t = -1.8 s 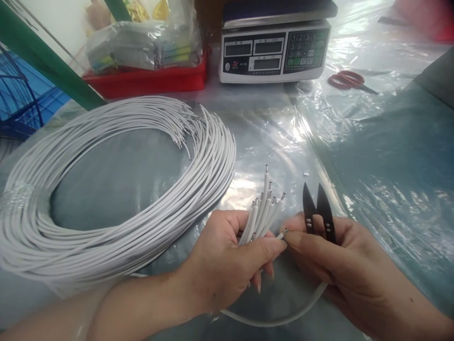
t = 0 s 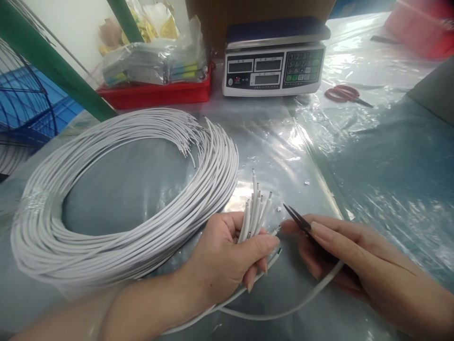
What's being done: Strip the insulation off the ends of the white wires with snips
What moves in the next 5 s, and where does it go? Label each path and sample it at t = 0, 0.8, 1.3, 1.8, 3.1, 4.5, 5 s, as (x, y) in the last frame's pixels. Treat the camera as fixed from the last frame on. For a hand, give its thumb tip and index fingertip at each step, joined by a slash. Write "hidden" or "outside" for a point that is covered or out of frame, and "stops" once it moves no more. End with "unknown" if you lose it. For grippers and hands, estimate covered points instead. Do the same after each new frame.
black thread snips: (307, 230) (312, 225) (312, 228) (317, 229) (318, 230) (285, 239) (288, 241)
bunch of white wires: (251, 227) (253, 231) (256, 233) (258, 231) (261, 232) (251, 224) (252, 225)
left hand: (278, 237)/(267, 248) (285, 241)/(273, 253) (286, 243)/(273, 258) (287, 245)/(275, 260) (290, 248)/(277, 262) (282, 236)/(268, 254) (285, 237)/(268, 256)
right hand: (297, 222)/(312, 267) (275, 244)/(291, 268) (276, 241)/(302, 272) (278, 246)/(308, 275) (278, 245)/(311, 272) (277, 235)/(300, 286) (282, 231)/(314, 295)

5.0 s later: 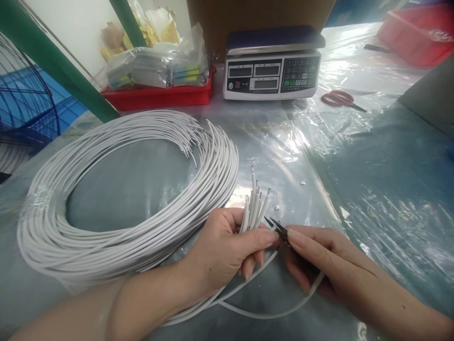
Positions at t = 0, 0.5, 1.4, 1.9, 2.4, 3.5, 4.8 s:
black thread snips: (285, 236) (283, 234) (306, 223) (311, 221) (316, 222) (317, 225) (340, 203)
bunch of white wires: (252, 221) (252, 220) (246, 218) (255, 228) stops
left hand: (282, 232)/(267, 249) (281, 232)/(267, 248) (277, 229)/(266, 242) (282, 238)/(273, 256) (287, 242)/(275, 257) (296, 247)/(279, 253) (284, 244)/(278, 251)
right hand: (280, 226)/(310, 285) (275, 232)/(303, 283) (280, 233)/(278, 229) (276, 239)/(285, 239) (282, 244)/(304, 253) (280, 234)/(304, 261) (300, 204)/(300, 200)

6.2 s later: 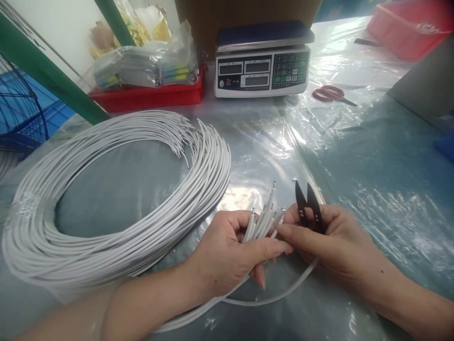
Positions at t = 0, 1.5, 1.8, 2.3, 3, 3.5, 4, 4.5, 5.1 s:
black thread snips: (310, 213) (323, 236) (325, 234) (323, 229) (324, 235) (321, 245) (294, 231) (283, 235) (282, 234)
bunch of white wires: (259, 230) (250, 225) (246, 223) (251, 224) (247, 226) (249, 231) (243, 225) stops
left hand: (291, 243)/(282, 250) (274, 230)/(274, 252) (270, 228)/(270, 248) (274, 231)/(279, 254) (281, 237)/(268, 258) (283, 243)/(269, 256) (277, 234)/(260, 252) stops
right hand: (269, 230)/(283, 238) (284, 237)/(278, 233) (283, 236)/(287, 249) (284, 229)/(279, 223) (283, 235)/(278, 227) (285, 249)/(271, 229) (286, 221)/(296, 272) (272, 229)/(300, 289) (274, 231)/(286, 275)

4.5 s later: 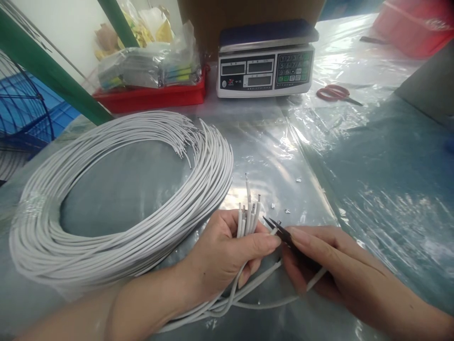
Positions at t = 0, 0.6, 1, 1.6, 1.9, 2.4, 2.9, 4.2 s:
black thread snips: (287, 238) (286, 237) (306, 230) (316, 221) (318, 220) stops
bunch of white wires: (247, 227) (248, 227) (239, 223) (253, 230) (253, 230) (255, 230) stops
left hand: (282, 235)/(265, 252) (283, 236)/(265, 254) (276, 231)/(263, 253) (287, 239)/(282, 261) (287, 241)/(280, 261) (288, 240)/(279, 265) (294, 241)/(267, 276) (291, 241)/(273, 273)
right hand: (276, 231)/(305, 294) (278, 234)/(290, 279) (286, 239)/(282, 242) (279, 226)/(280, 237) (278, 229)/(286, 247) (279, 233)/(290, 249) (279, 242)/(302, 261) (281, 236)/(305, 261)

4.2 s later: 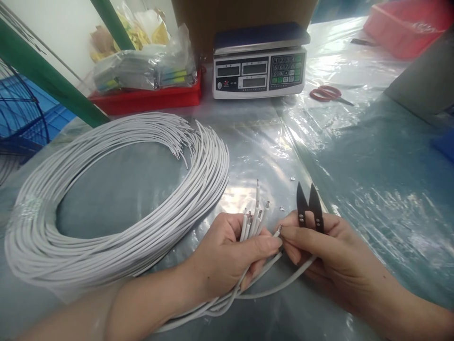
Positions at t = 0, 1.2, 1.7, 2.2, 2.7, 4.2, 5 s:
black thread snips: (311, 218) (306, 219) (313, 217) (310, 217) (323, 208) (311, 212) (311, 212)
left hand: (284, 237)/(266, 268) (284, 242)/(266, 262) (291, 246)/(270, 253) (286, 240)/(274, 267) (288, 248)/(268, 255) (283, 239)/(275, 259) (281, 235)/(272, 252)
right hand: (274, 232)/(297, 256) (277, 245)/(302, 257) (278, 228)/(294, 245) (278, 233)/(298, 248) (284, 215)/(314, 241) (279, 220)/(296, 244) (274, 224)/(279, 229)

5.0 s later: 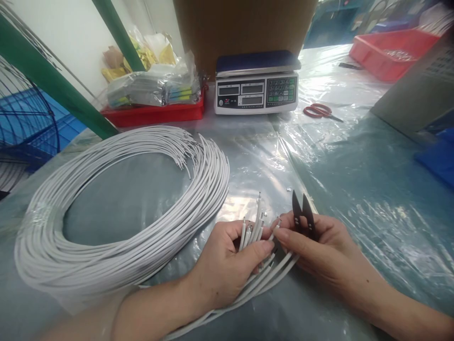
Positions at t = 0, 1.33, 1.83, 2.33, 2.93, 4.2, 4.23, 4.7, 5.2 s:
black thread snips: (304, 221) (297, 245) (297, 245) (297, 245) (291, 244) (323, 243) (324, 243) (319, 243) (324, 226)
bunch of white wires: (253, 237) (247, 230) (246, 229) (242, 224) (245, 228) (251, 233) (250, 233) (248, 235) (244, 230)
left hand: (278, 243)/(270, 259) (269, 232)/(259, 248) (269, 230)/(260, 250) (264, 220)/(258, 238) (269, 228)/(264, 244) (274, 232)/(269, 250) (273, 231)/(269, 248) (277, 239)/(266, 259) (269, 231)/(266, 249)

